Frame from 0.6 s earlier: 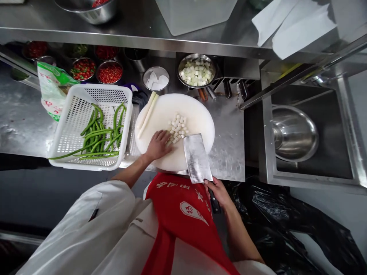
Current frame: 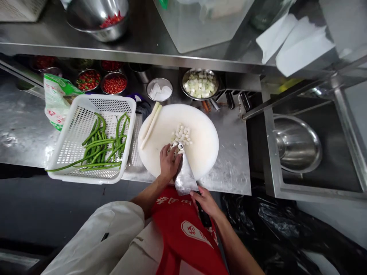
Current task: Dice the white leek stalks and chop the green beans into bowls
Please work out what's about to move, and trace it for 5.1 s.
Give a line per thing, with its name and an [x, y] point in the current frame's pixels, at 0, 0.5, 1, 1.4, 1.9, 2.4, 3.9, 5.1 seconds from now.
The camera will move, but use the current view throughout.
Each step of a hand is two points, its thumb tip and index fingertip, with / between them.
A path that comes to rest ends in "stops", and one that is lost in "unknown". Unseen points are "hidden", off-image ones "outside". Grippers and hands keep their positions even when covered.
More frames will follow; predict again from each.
steel cleaver with black handle: [186, 177] [173, 126] [170, 102] [176, 117] [209, 157] [191, 159] [172, 106] [198, 146]
diced white leek pieces: [181, 137] [165, 100] [164, 90] [159, 91] stops
left hand: [179, 154]/[176, 146] [165, 100]/[163, 95] [165, 81]/[165, 82] [161, 87]/[159, 87] [185, 129]/[186, 120] [193, 147]/[190, 136] [162, 80]/[162, 80] unknown
right hand: [189, 191]/[193, 198] [174, 134]/[179, 138] [175, 111]/[179, 114] [182, 131]/[185, 133] [208, 174]/[210, 180] [191, 173]/[193, 174] [175, 118]/[176, 120] [199, 162]/[201, 165]

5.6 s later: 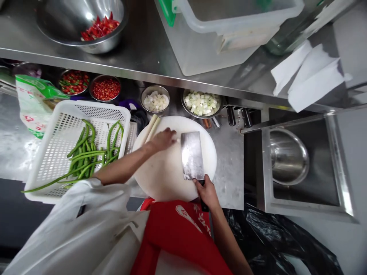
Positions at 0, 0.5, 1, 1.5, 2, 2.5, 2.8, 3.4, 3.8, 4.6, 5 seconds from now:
steel cleaver with black handle: [193, 160] [171, 143] [196, 170] [213, 185] [215, 191] [213, 193] [213, 189] [204, 178] [193, 177] [197, 169] [196, 177]
white leek stalk: [153, 131] [153, 131] [153, 131] [173, 164] [185, 192] [160, 170] [175, 177] [168, 175] [164, 173] [185, 166] [185, 165]
white leek stalk: [149, 128] [149, 128] [149, 128] [176, 165] [171, 173] [174, 164] [164, 161] [159, 163] [157, 163] [183, 157] hidden
left hand: [174, 137]/[175, 132] [170, 108]/[171, 111] [146, 130]/[158, 132] [167, 154]/[168, 149] [173, 165]/[178, 155] [173, 169]/[179, 161] [175, 163]/[176, 154] [173, 164]/[174, 155] [176, 163]/[176, 156] [180, 160]/[181, 158] [181, 159]/[182, 158]
right hand: [194, 179]/[198, 180] [171, 159]/[176, 156] [196, 189]/[200, 188] [209, 204]/[214, 203] [209, 209]/[214, 210] [207, 211]/[212, 211] [209, 212]/[210, 203] [204, 206]/[206, 189] [198, 205]/[197, 186] [202, 197]/[200, 190] [203, 204]/[200, 200]

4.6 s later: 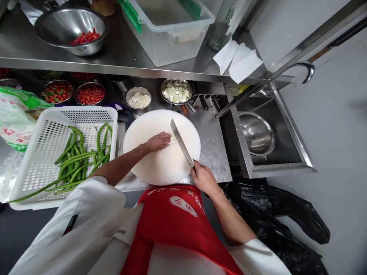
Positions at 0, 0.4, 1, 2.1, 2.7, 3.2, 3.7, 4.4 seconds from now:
steel cleaver with black handle: [183, 147] [184, 153] [173, 139] [180, 149] [172, 140] [170, 136] [170, 139] [170, 144]
white leek stalk: [171, 138] [172, 140] hidden [159, 143] [154, 144] [152, 144] stops
white leek stalk: [171, 143] hidden hidden [157, 148] [149, 152] [148, 151] [148, 153] [146, 153]
left hand: [169, 145]/[170, 144] [169, 144]/[171, 144] [168, 141]/[169, 143] [166, 144]/[165, 144] [165, 142]/[165, 140] [161, 144]/[161, 142] [161, 143]/[162, 142] [159, 146]/[159, 145]
right hand: [191, 167]/[189, 164] [192, 172]/[191, 171] [184, 155]/[183, 156] [196, 170]/[189, 168] [182, 155]/[179, 157] [183, 154]/[179, 155] [184, 156]/[181, 160] [185, 162]/[181, 164]

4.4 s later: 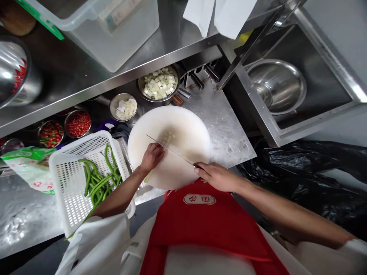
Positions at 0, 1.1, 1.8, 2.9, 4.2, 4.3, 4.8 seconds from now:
steel cleaver with black handle: [173, 152] [160, 148] [158, 152] [160, 164] [156, 165] [154, 164] [151, 166]
left hand: [164, 152]/[164, 151] [163, 155]/[165, 153] [162, 158]/[163, 157] [159, 164]/[159, 164] [156, 165]/[156, 165] [156, 165]/[156, 165] [154, 169]/[154, 169]
right hand: [195, 169]/[193, 167] [178, 163]/[178, 162] [177, 168]/[177, 165] [184, 180]/[182, 176] [176, 185]/[178, 183] [173, 182]/[175, 180] [171, 184]/[173, 183]

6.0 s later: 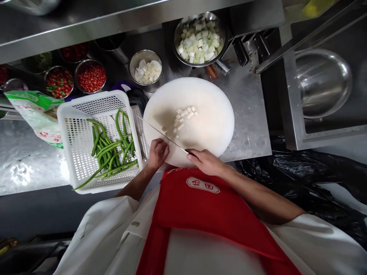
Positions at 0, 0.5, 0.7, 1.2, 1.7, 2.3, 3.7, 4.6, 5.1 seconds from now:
steel cleaver with black handle: [165, 136] [168, 146] [162, 142] [165, 151] [166, 150] [162, 143] [159, 157] [224, 137] [207, 142]
diced white leek pieces: [182, 120] [182, 120] [182, 120] [182, 120] [182, 120] [182, 120] [182, 120] [176, 119] [186, 112]
left hand: [168, 146]/[168, 146] [169, 148]/[168, 148] [168, 147]/[168, 148] [161, 150]/[161, 150] [165, 152]/[167, 152] [160, 156]/[159, 155] [166, 160]/[167, 160] [172, 143]/[166, 134] [190, 135]/[186, 118]
right hand: [187, 156]/[184, 154] [189, 165]/[190, 169] [182, 160]/[182, 158] [188, 170]/[187, 173] [185, 168]/[187, 172] [184, 165]/[181, 164] [179, 173]/[180, 173] [222, 169]/[225, 169] [211, 172]/[213, 168]

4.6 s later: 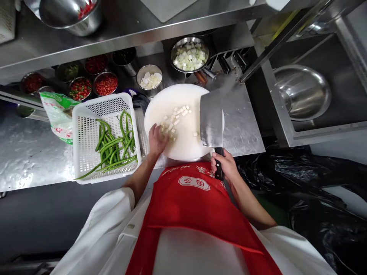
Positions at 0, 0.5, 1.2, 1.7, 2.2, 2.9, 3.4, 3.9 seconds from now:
steel cleaver with black handle: [212, 125] [200, 134] [205, 136] [162, 93] [189, 113] [212, 123] [192, 125] [163, 81]
diced white leek pieces: [174, 119] [183, 113] [193, 117] [150, 68] [153, 76] [153, 76] [153, 76] hidden
left hand: [169, 136]/[164, 128] [186, 130]/[182, 116] [202, 124]/[202, 120] [156, 80]/[156, 81] unknown
right hand: [211, 153]/[216, 155] [204, 160]/[207, 158] [215, 164]/[218, 161] [174, 111]/[177, 113] [201, 134]/[203, 137] [217, 148]/[218, 147] [203, 149]/[202, 146] [170, 106]/[171, 103]

